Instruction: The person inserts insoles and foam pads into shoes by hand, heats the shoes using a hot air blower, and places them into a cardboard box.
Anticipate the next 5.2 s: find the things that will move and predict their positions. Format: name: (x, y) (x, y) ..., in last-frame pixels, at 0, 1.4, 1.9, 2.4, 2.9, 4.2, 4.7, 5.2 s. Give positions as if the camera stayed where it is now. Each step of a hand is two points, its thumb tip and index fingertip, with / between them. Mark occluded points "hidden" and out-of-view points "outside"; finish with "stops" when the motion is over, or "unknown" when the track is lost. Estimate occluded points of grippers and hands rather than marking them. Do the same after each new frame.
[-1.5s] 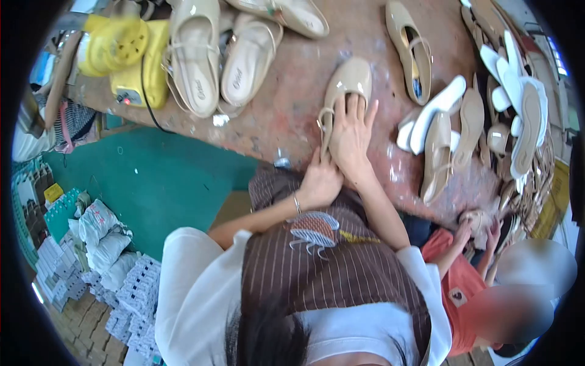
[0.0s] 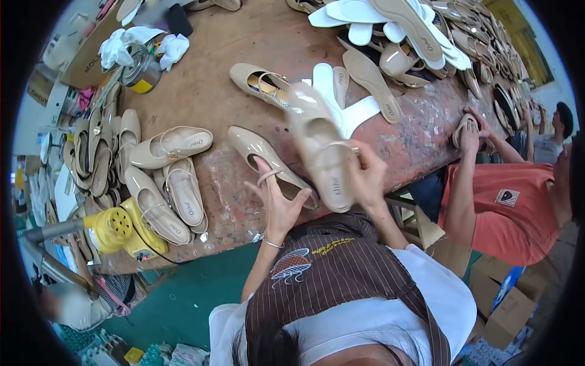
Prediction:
beige strap shoe: (270, 167) (148, 198) stops
beige strap shoe: (322, 148) (393, 135) stops
beige strap shoe: hidden (306, 0) (292, 27) (286, 185) (270, 192) (269, 197) (270, 193) (271, 165)
beige insole with white foam back: (326, 96) (350, 122) (350, 126) (375, 134) (310, 179) (280, 193) (279, 188) (278, 173)
left hand: (312, 189)/(265, 160) (319, 8)/outside (281, 20)/(271, 3) (256, 196)/(255, 174) (256, 212)/(233, 202) (237, 204)/(236, 206) (236, 205)/(237, 208) (306, 199)/(297, 183)
right hand: (347, 158)/(344, 144) (353, 127)/(349, 130) (351, 132)/(348, 134) (376, 126)/(370, 102) (299, 191)/(288, 186) (261, 214)/(252, 213) (278, 197)/(269, 195) (285, 178)/(278, 168)

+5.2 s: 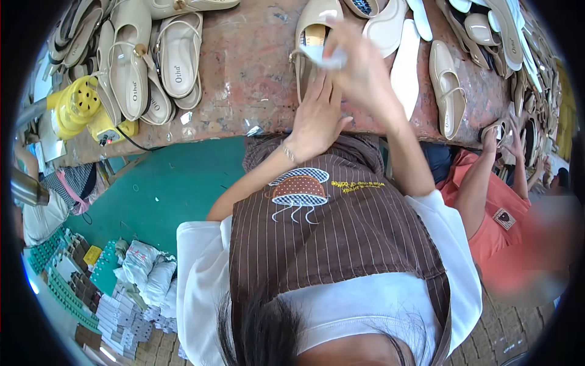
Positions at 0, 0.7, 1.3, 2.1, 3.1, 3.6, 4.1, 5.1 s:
beige strap shoe: (448, 90) (448, 90) (448, 90) (448, 90) (448, 90) (458, 50) (142, 23) (179, 14)
beige strap shoe: (317, 46) (321, 50) (320, 50) (326, 52) (329, 40) (300, 24) outside (345, 23)
beige strap shoe: hidden hidden hidden (445, 54) (458, 62) (471, 65) (174, 32) (136, 12)
beige insole with white foam back: (322, 59) (313, 54) (310, 48) hidden hidden hidden hidden hidden
left hand: (340, 104)/(339, 82) (333, 117)/(330, 89) (334, 111)/(330, 89) (339, 122)/(337, 103) (356, 78)/(346, 61) (323, 51)/(316, 45) (219, 27)/(193, 10) (297, 0)/outside
right hand: (332, 68)/(328, 52) (313, 63)/(309, 36) (313, 48)/(306, 30) (314, 51)/(323, 30) (476, 71)/(485, 63) (488, 93)/(486, 87) (331, 65)/(337, 2) (459, 78)/(476, 68)

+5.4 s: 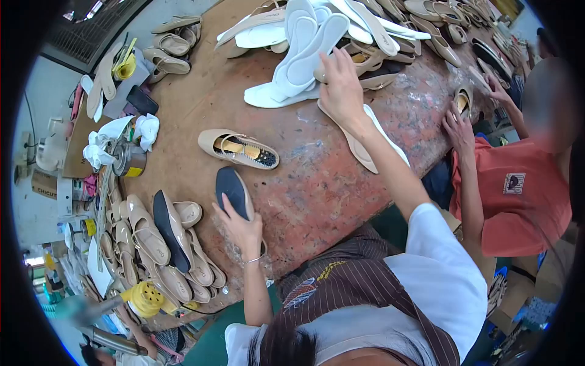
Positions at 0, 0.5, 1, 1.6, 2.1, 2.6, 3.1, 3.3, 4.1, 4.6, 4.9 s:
beige strap shoe: (239, 149) (239, 149) (239, 149) (228, 174) (277, 229) (276, 227) (270, 232) (269, 232) (272, 235) (272, 234) (258, 219)
beige strap shoe: (238, 206) (208, 219) (217, 228) stops
beige insole with white foam back: (315, 50) (291, 56) (293, 165) (291, 163) (316, 236) (278, 224) (264, 238) (263, 237) (262, 241) (263, 241) (246, 237)
beige insole with white foam back: hidden (299, 37) (272, 157) stops
left hand: (255, 213)/(221, 197) (223, 225)/(194, 211) (245, 183)/(226, 183) (226, 203)/(212, 190) (245, 257)/(238, 245) (250, 261)/(234, 258) (249, 262)/(238, 256) (248, 260)/(239, 256) (240, 255)/(237, 258) (235, 258)/(237, 261) (256, 263)/(258, 265)
right hand: (325, 85)/(323, 57) (289, 66)/(279, 61) (334, 177)/(320, 169) (311, 137)/(310, 133) (322, 211)/(308, 213) (302, 221)/(295, 202) (270, 244)/(259, 248) (265, 246)/(254, 250) (262, 250)/(252, 253) (268, 256)/(261, 251) (248, 222)/(242, 211)

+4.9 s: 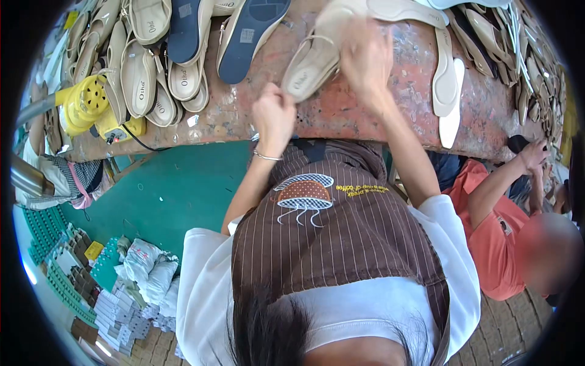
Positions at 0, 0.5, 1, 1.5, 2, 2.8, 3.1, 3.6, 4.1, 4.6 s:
beige strap shoe: (318, 53) (329, 49) (323, 47) (322, 47) (320, 36) (333, 47) outside (317, 23) (354, 32) outside
beige strap shoe: (250, 35) (250, 35) (250, 35) (250, 35) (250, 35) (264, 28) (282, 44) (299, 43) (326, 45) (266, 14)
beige strap shoe: (150, 18) (150, 18) (150, 18) (150, 18) (150, 18) (150, 18) (150, 18) (150, 18) (122, 14) (223, 41)
beige insole with white foam back: (318, 53) (329, 77) (323, 47) hidden hidden (333, 64) (329, 59) (320, 46) (314, 44) (307, 42)
left hand: (287, 96)/(285, 102) (341, 124)/(343, 103) (341, 122)/(341, 94) (340, 121)/(339, 91) (334, 116)/(334, 91) (265, 50)/(247, 27) (253, 68)/(278, 54) (209, 22)/(189, 14) (119, 46)/(109, 34) (232, 100)/(217, 56)
right hand: (350, 38)/(353, 22) (330, 88)/(326, 63) (323, 60)/(318, 44) (318, 40)/(319, 31) (310, 37)/(314, 35) (350, 80)/(350, 58) (350, 54)/(357, 20) (316, 76)/(330, 47) (344, 97)/(346, 73) (306, 87)/(310, 54)

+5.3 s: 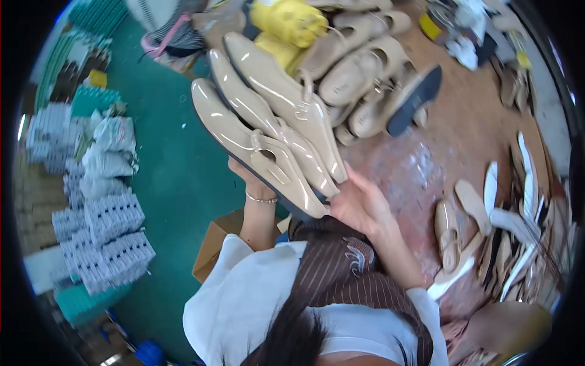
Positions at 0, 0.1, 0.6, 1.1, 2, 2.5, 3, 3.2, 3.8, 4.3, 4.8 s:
beige strap shoe: (285, 102) (241, 97) (215, 61) (198, 38) (252, 85) (238, 78) (227, 74) (216, 61) (235, 107) (405, 22) hidden
beige strap shoe: (270, 126) (239, 119) (214, 80) (198, 52) (247, 112) (232, 95) (219, 80) (210, 69) (222, 110) (397, 24) hidden
beige strap shoe: (256, 151) (230, 143) (213, 102) (203, 74) (243, 143) (238, 96) (207, 88) (199, 79) (204, 116) (389, 26) outside
left hand: (242, 141)/(256, 115) (201, 142)/(208, 117) unknown
right hand: (348, 175)/(323, 166) (338, 165)/(316, 161) (391, 179)/(385, 173) (392, 178)/(384, 171) (273, 149)/(264, 116) (257, 135)/(237, 107) (380, 179)/(373, 169) (393, 180)/(389, 170) (398, 169)/(393, 163) (399, 173)/(396, 163) (403, 169)/(398, 160)

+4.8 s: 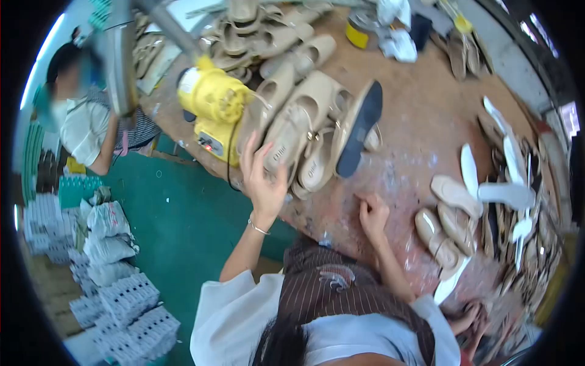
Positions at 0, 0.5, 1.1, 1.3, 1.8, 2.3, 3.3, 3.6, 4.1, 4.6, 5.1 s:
beige strap shoe: (357, 128) (358, 126) (396, 172) (394, 172) (395, 177) (373, 203) (367, 206) (367, 206) (368, 205) (352, 182) (353, 184)
beige strap shoe: (438, 239) (438, 239) (438, 239) (438, 239) (438, 239) (438, 239) (427, 237) (427, 240) (426, 232) (363, 179) (362, 183)
beige strap shoe: (457, 228) (457, 228) (457, 228) (457, 228) (459, 229) (447, 224) (434, 231) (432, 233) (434, 228) (372, 175) (371, 178)
left hand: (288, 167)/(280, 144) (306, 206)/(286, 191) (307, 206)/(288, 191) (348, 214)/(346, 201) (391, 213)/(388, 186) (364, 225)/(371, 214) (361, 211)/(363, 211) (363, 212)/(367, 215) (363, 211)/(367, 212) (357, 209)/(365, 201) (355, 208)/(355, 200)
right hand: (365, 203)/(358, 196) (344, 162)/(370, 142) (405, 204)/(397, 198) (396, 202)/(397, 204) (473, 267)/(482, 257) (457, 266)/(460, 259) (431, 272)/(452, 248) (422, 273)/(439, 260) (420, 268)/(442, 253) (369, 227)/(389, 209) (364, 227)/(382, 206)

